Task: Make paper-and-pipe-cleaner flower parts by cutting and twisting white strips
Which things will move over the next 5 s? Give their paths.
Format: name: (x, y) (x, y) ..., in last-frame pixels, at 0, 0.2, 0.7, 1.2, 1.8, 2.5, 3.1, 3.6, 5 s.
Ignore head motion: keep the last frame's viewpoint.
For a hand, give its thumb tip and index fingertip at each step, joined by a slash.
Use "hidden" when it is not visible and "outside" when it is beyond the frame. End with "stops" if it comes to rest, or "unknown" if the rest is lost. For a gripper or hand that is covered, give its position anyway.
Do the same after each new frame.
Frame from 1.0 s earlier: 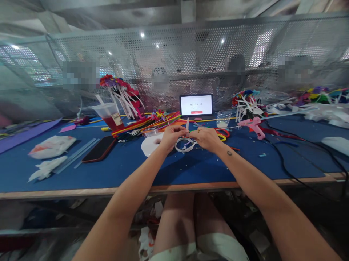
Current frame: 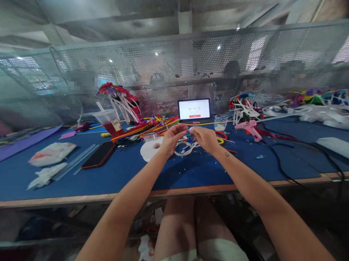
white paper-wrapped stem: (194, 129) (194, 130) (194, 131) (195, 129) (197, 132) (208, 134) (210, 134) (206, 134) (194, 135)
left hand: (187, 134)/(186, 126) (189, 133)/(187, 132) (189, 133)/(187, 133) (180, 132)/(182, 125) (188, 134)/(185, 130) (190, 134)/(188, 136) stops

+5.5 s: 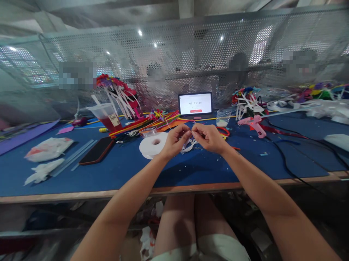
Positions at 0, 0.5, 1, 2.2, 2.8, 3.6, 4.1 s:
white paper-wrapped stem: (194, 130) (193, 130) (192, 130) (195, 119) (191, 135) (182, 149) (176, 150)
scissors with yellow and red handles: (222, 132) (222, 132) (222, 132) hidden hidden (212, 131) (216, 120)
left hand: (193, 133)/(191, 135) (189, 130)/(189, 134) (186, 129)/(186, 131) (176, 122)/(176, 120) (181, 123)/(183, 124) (183, 125)/(183, 127) (182, 123)/(179, 125)
right hand: (194, 134)/(196, 138) (193, 132)/(193, 136) (193, 130)/(192, 133) (200, 123)/(199, 123) (189, 132)/(189, 133) (213, 135)/(215, 130) (211, 121)/(213, 127)

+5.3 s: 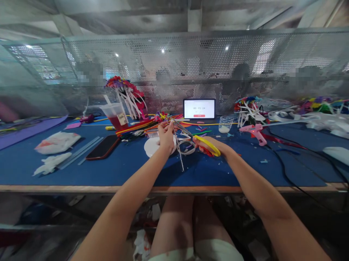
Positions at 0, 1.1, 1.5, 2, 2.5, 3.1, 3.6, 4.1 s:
white paper-wrapped stem: (179, 149) (189, 148) (189, 148) (190, 148) (187, 149) (180, 149) (175, 149) (176, 150)
left hand: (173, 121)/(167, 123) (181, 125)/(180, 128) (181, 124)/(180, 128) (181, 124)/(179, 129) (179, 122)/(177, 127) (178, 124)/(178, 125) stops

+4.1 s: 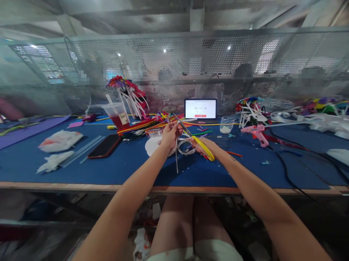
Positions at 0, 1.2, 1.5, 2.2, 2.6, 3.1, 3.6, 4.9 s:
white paper-wrapped stem: (177, 149) (174, 153) (175, 154) (172, 136) (170, 127) (166, 123) (167, 121) (172, 128)
scissors with yellow and red handles: (195, 139) (217, 141) (216, 137) stops
left hand: (180, 123)/(177, 123) (189, 129)/(187, 132) (193, 129)/(191, 132) (189, 118)/(188, 121) (186, 117)/(185, 118) (181, 125)/(185, 124) (182, 122)/(183, 120) (184, 123)/(184, 123)
right hand: (190, 138)/(194, 149) (215, 141)/(224, 140) (205, 122)/(204, 126) (190, 119)/(191, 126) (187, 115)/(188, 121) (186, 118)/(188, 123) (187, 117)/(188, 124) (187, 125)/(188, 129)

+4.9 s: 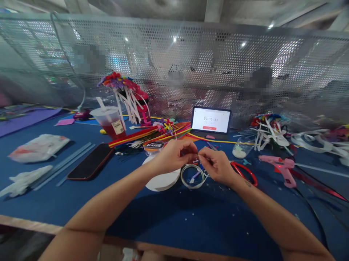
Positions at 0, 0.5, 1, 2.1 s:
white paper-wrapped stem: (180, 161) (171, 163) (172, 163) (187, 151)
scissors with yellow and red handles: (236, 171) (236, 171) (236, 171) (230, 167)
left hand: (196, 157)/(197, 156) (193, 153)/(195, 156) (192, 153)/(198, 152) (189, 145)/(190, 146)
right hand: (200, 159)/(201, 164) (197, 152)/(197, 158) (196, 155)/(199, 160) (234, 171)/(238, 170)

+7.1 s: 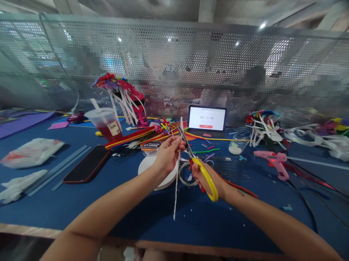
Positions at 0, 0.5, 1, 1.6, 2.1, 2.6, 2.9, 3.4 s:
white paper-wrapped stem: (177, 178) (178, 179) (180, 179) (184, 185) (189, 157) (202, 167) (205, 169) (204, 170)
scissors with yellow and red handles: hidden hidden (209, 159) (226, 161) (240, 172) stops
left hand: (182, 139)/(180, 139) (185, 140)/(182, 140) (184, 140)/(182, 139) (200, 154)/(199, 155) (221, 176)/(226, 176) (203, 172)/(209, 166) (204, 172)/(207, 170) (200, 174)/(205, 176)

